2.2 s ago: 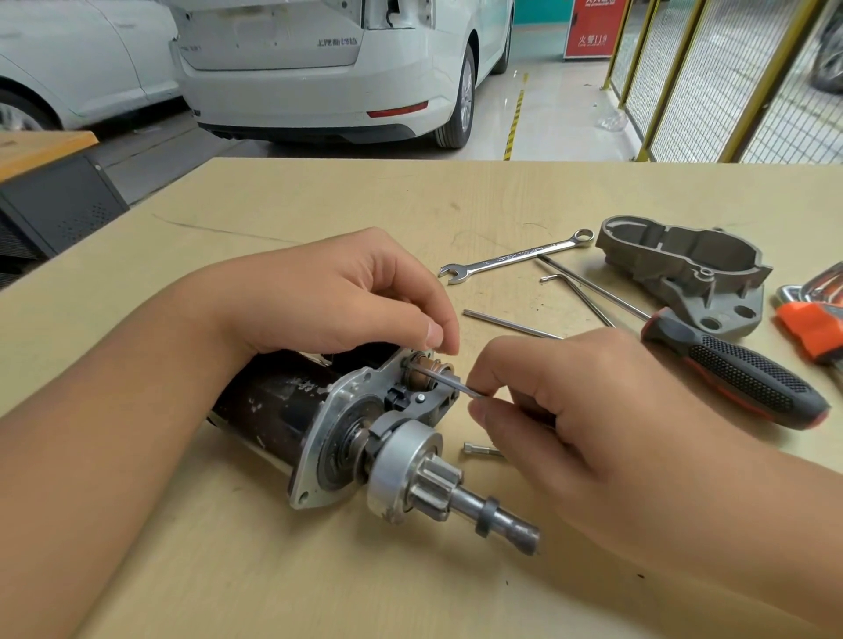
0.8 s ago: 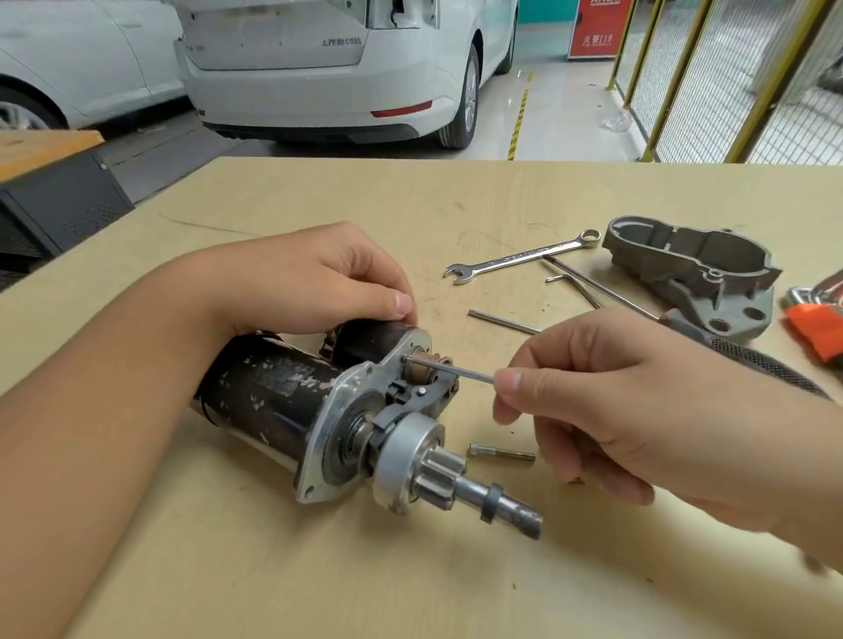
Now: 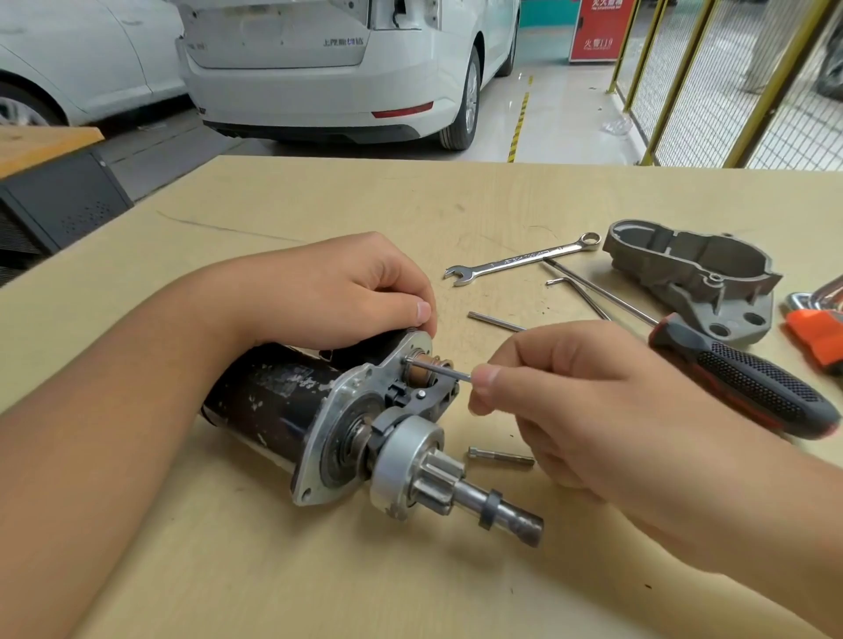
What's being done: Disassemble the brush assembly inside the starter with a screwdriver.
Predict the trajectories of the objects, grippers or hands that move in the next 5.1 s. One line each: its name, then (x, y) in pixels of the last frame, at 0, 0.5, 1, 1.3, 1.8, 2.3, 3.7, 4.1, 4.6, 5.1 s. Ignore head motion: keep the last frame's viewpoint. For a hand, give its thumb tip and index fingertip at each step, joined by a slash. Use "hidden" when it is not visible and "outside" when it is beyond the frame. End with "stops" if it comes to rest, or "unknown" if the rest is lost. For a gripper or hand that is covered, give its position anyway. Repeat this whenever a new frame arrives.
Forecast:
starter motor: (345, 422) (346, 424) (346, 422) (351, 422) (350, 423) (352, 421) (355, 405) (351, 406) (356, 413) (346, 411)
long silver hex key: (458, 375) (442, 373) (436, 369) (450, 372) (435, 367) (434, 367) (431, 357) (435, 351) (475, 368) (517, 368)
left hand: (437, 309)/(434, 345) (452, 313)/(448, 353) (436, 309)/(433, 353) (436, 312)/(433, 349) (435, 311)/(431, 352) (439, 311)/(434, 351) (434, 309)/(426, 350) (456, 315)/(455, 341) (455, 350)/(460, 360) (435, 348)/(444, 356)
right hand: (471, 370)/(485, 419) (448, 375)/(473, 417) (449, 385)/(485, 398) (450, 373)/(444, 403) (488, 420)/(497, 405) (439, 376)/(454, 408) (453, 369)/(466, 370) (474, 375)/(483, 368) (450, 306)/(471, 349) (523, 369)/(604, 460)

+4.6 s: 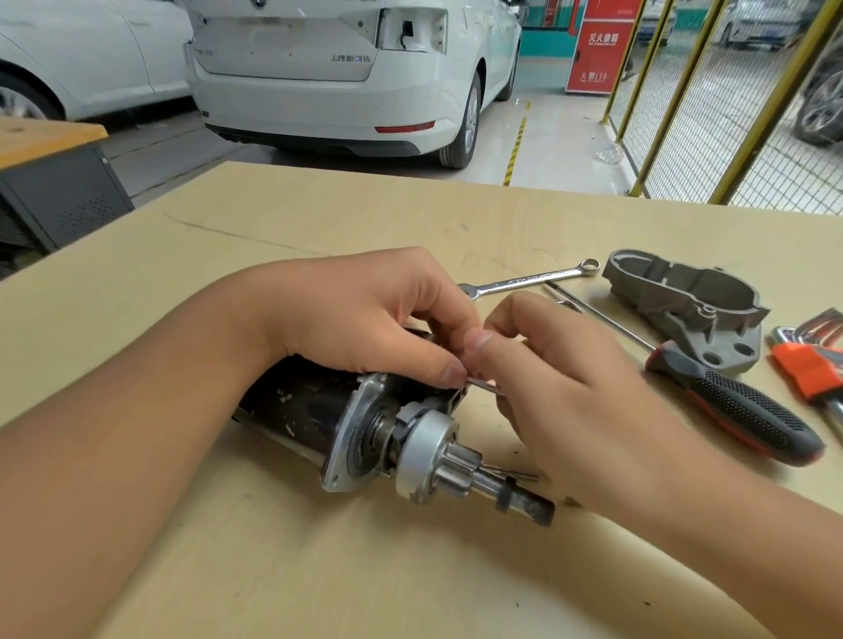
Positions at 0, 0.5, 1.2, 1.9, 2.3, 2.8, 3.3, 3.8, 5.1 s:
starter motor: (366, 426) (357, 423) (339, 402) (381, 418) stops
long silver hex key: (485, 386) (528, 389) (474, 403) (496, 374) (497, 375) (503, 370) (498, 372) (492, 371) (483, 372)
left hand: (465, 368)/(469, 378) (446, 365)/(455, 374) (371, 330)/(414, 327) (417, 354)/(463, 330) (415, 356)/(462, 332) (416, 358)/(461, 333) stops
right hand: (465, 326)/(482, 368) (540, 391)/(609, 481) (495, 443)/(488, 431) (503, 383)/(525, 409) (511, 389)/(537, 420) (514, 415)/(529, 417) (518, 403)/(517, 414) (508, 389)/(525, 412) (499, 387)/(517, 416)

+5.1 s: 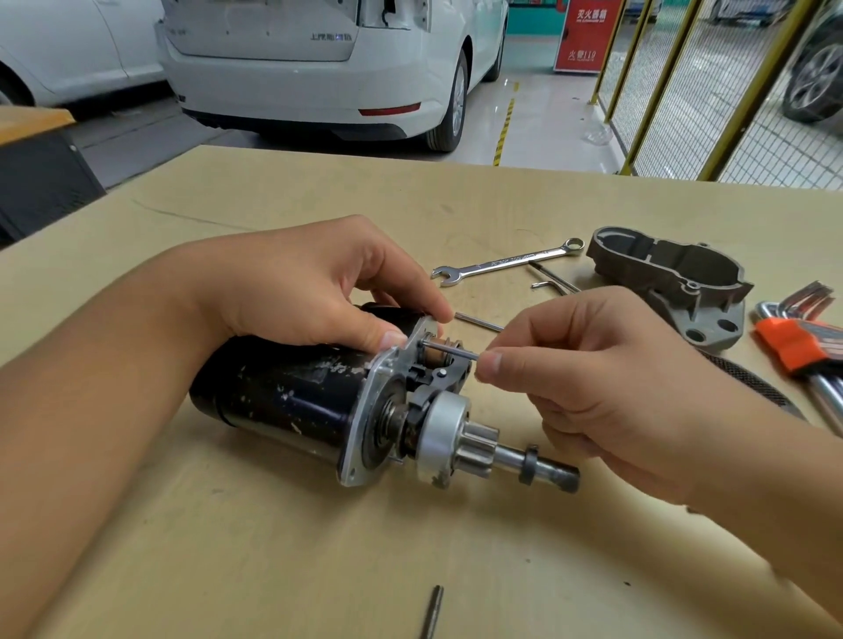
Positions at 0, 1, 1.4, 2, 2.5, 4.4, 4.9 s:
starter motor: (358, 399) (363, 400) (361, 400) (361, 400) (359, 399) (376, 413) (373, 412)
long silver hex key: (461, 353) (456, 340) (466, 352) (466, 353) (464, 352) (708, 425) (708, 425)
long silver hex key: (708, 506) (708, 506) (708, 506) (708, 506) (708, 506) (708, 506) (705, 448)
left hand: (399, 341)/(446, 315) (400, 340)/(446, 316) (401, 344)/(445, 331) (403, 345)/(439, 339) (402, 346)/(438, 343) (476, 319)/(469, 350) (478, 321)/(464, 352)
right hand: (477, 368)/(496, 397) (480, 369)/(471, 375) (481, 371)/(511, 398) (481, 371)/(510, 401) (481, 372)/(512, 397) outside/(767, 429) unknown

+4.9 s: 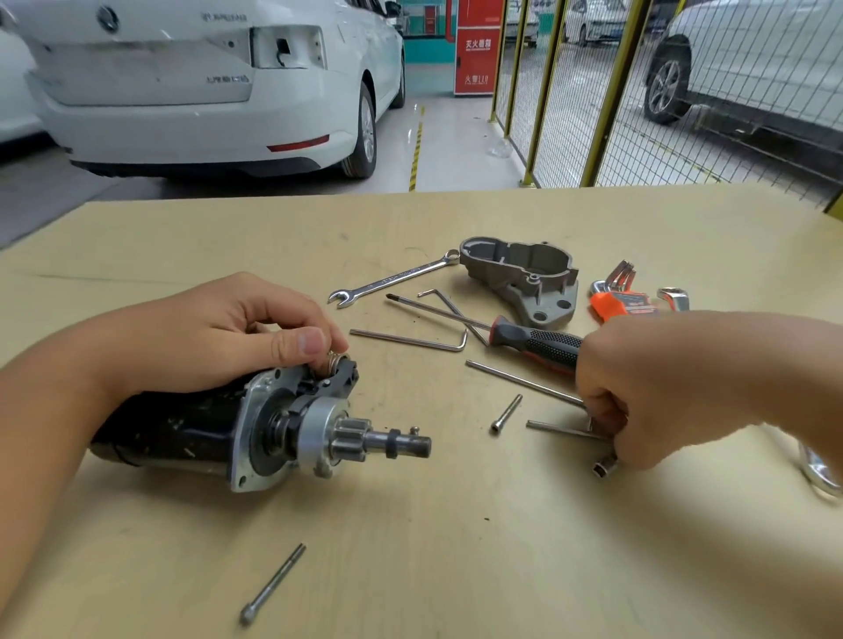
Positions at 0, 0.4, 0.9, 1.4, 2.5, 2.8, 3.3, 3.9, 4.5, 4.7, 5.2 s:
long silver hex key: (580, 406) (571, 368) (560, 320) (381, 300) (386, 370) (384, 368) (379, 369) (375, 361) (383, 369) (388, 364) (400, 365)
left hand: (325, 333)/(337, 361) (326, 332)/(329, 363) (315, 293)/(322, 364) (302, 319)/(314, 335) (301, 330)/(319, 357) (301, 330)/(318, 358) (305, 332)/(323, 356) (312, 324)/(335, 346) (339, 352)/(349, 361) (340, 349)/(348, 363) (340, 333)/(343, 350)

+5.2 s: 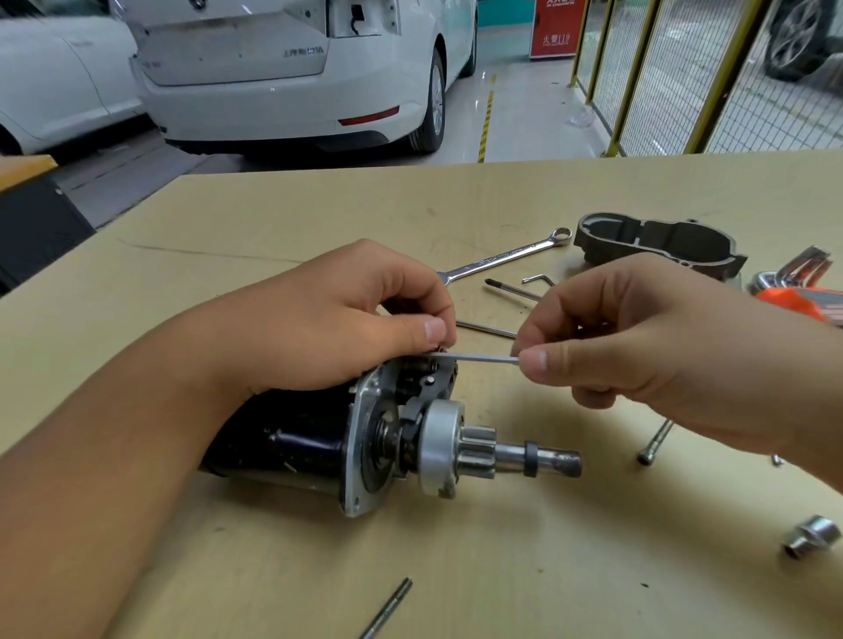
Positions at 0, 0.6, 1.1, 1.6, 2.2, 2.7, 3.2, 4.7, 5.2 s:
starter motor: (358, 435) (356, 447) (353, 450) (354, 447) (352, 449) (352, 450) (352, 449) (366, 453) (361, 442)
long silver hex key: (490, 358) (474, 369) (467, 384) (465, 375) (467, 382) (466, 381) (455, 380) (486, 286) (472, 280)
left hand: (453, 328)/(455, 348) (435, 321)/(444, 361) (435, 320)/(445, 358) (435, 320)/(440, 363) (433, 321)/(439, 362) (434, 322)/(440, 361) (447, 325)/(456, 365) (439, 367)/(453, 369) (418, 336)/(427, 340)
right hand: (506, 382)/(516, 378) (498, 369)/(483, 400) (497, 381)/(476, 404) (491, 373)/(478, 400) (489, 381)/(482, 408) (469, 374)/(491, 422) (474, 381)/(506, 398) (437, 376)/(459, 326) (442, 375)/(457, 339)

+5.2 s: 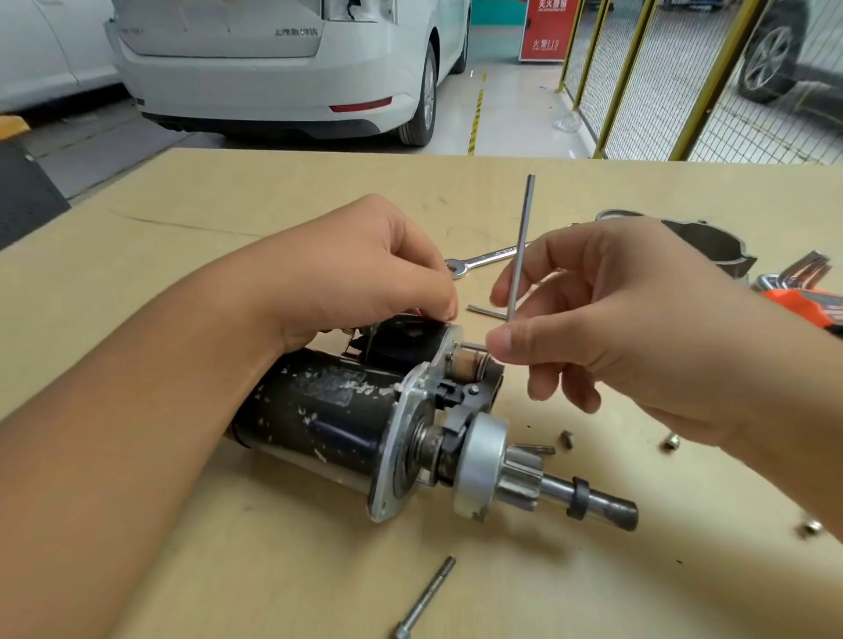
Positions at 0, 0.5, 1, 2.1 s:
starter motor: (395, 422) (396, 425) (398, 423) (416, 385)
long silver hex key: (519, 261) (497, 272) (557, 291) (549, 355)
left hand: (457, 317)/(461, 322) (452, 313)/(472, 323) (345, 552)/(511, 358) (412, 376)/(454, 335)
right hand: (483, 355)/(499, 320) (467, 367)/(487, 336) (561, 358)/(550, 296) (555, 371)/(550, 353)

